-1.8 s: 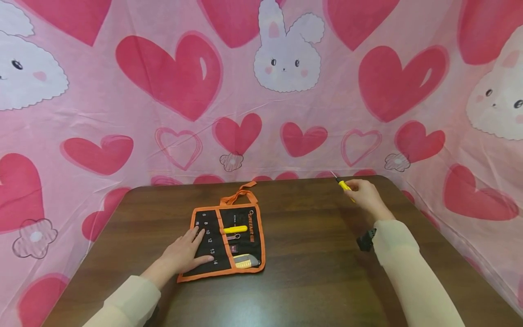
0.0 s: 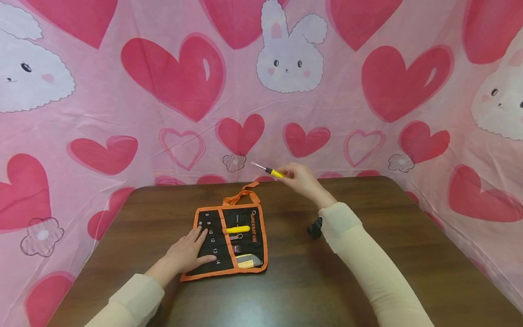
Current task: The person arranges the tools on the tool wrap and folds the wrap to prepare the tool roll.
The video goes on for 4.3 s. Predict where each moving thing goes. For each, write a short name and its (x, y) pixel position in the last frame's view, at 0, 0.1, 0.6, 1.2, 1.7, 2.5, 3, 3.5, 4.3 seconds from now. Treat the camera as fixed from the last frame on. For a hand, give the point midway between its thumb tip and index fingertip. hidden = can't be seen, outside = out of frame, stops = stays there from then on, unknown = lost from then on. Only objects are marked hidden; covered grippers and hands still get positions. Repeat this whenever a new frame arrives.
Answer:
yellow and black screwdriver: (271, 172) (268, 173) (253, 183) (242, 205) (244, 216) (244, 219) (239, 220) (236, 221) (235, 222)
right hand: (277, 177) (274, 178) (259, 188) (249, 207) (251, 218) (250, 220) (243, 220) (238, 222) (236, 223)

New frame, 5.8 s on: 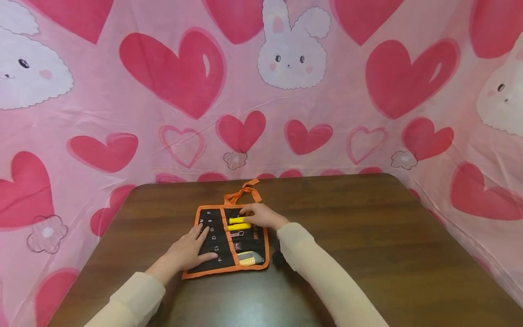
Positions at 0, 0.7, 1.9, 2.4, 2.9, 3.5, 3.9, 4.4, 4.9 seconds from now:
black tool wrap with orange trim: (230, 239) (230, 239) (230, 239) (230, 239) (230, 239) (230, 239) (229, 238) (229, 231) (228, 228)
right hand: (240, 218) (244, 220) (242, 217) (252, 222) (258, 246) (264, 265) (265, 263) (263, 252) (264, 239)

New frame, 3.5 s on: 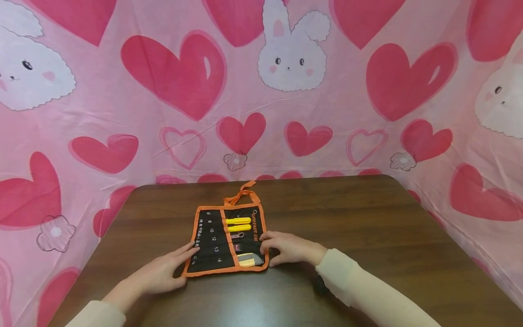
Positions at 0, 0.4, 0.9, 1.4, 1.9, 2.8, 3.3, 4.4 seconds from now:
black tool wrap with orange trim: (229, 240) (229, 239) (229, 232) (228, 229) (229, 228) (231, 232) (232, 231) (234, 225)
left hand: (193, 267) (189, 267) (188, 256) (189, 232) (189, 230) (194, 243) (194, 237) (198, 218)
right hand: (264, 265) (265, 263) (263, 253) (263, 239) (262, 230) (260, 235) (264, 232) (265, 216)

